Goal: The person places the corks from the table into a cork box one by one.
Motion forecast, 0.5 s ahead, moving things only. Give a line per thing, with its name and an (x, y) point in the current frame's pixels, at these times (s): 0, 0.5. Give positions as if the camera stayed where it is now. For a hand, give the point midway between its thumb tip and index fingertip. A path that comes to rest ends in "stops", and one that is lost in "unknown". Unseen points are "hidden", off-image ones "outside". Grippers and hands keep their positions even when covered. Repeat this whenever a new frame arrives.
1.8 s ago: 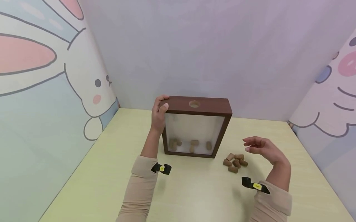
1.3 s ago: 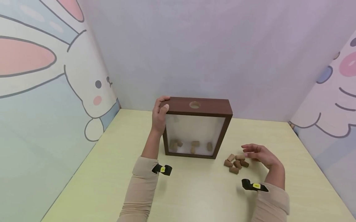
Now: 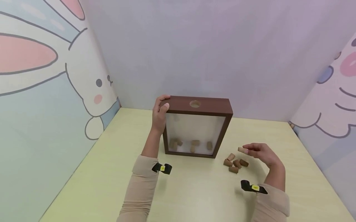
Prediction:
tan cork: (243, 150) (244, 131)
right hand: (247, 150) (248, 132)

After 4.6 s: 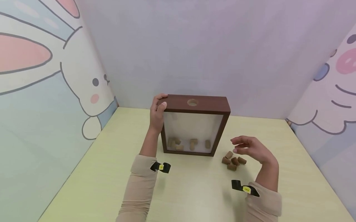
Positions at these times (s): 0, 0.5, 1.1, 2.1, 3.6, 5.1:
brown cork: (226, 161) (226, 161) (226, 160) (227, 158) (232, 96) hidden
right hand: (235, 148) (232, 157) (228, 161) (228, 160) (236, 96) (217, 110)

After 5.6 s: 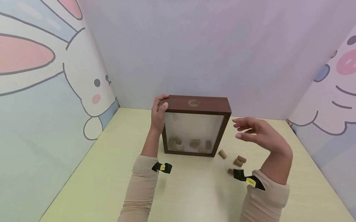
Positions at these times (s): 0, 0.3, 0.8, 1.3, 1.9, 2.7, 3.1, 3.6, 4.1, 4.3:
tan cork: (222, 154) (222, 154) (222, 154) (222, 154) (223, 153) (236, 128) (238, 111) (220, 97) (199, 96) (194, 99)
right hand: (237, 130) (232, 141) (228, 148) (225, 152) (224, 154) (239, 129) (241, 112) (224, 97) (202, 94) (196, 96)

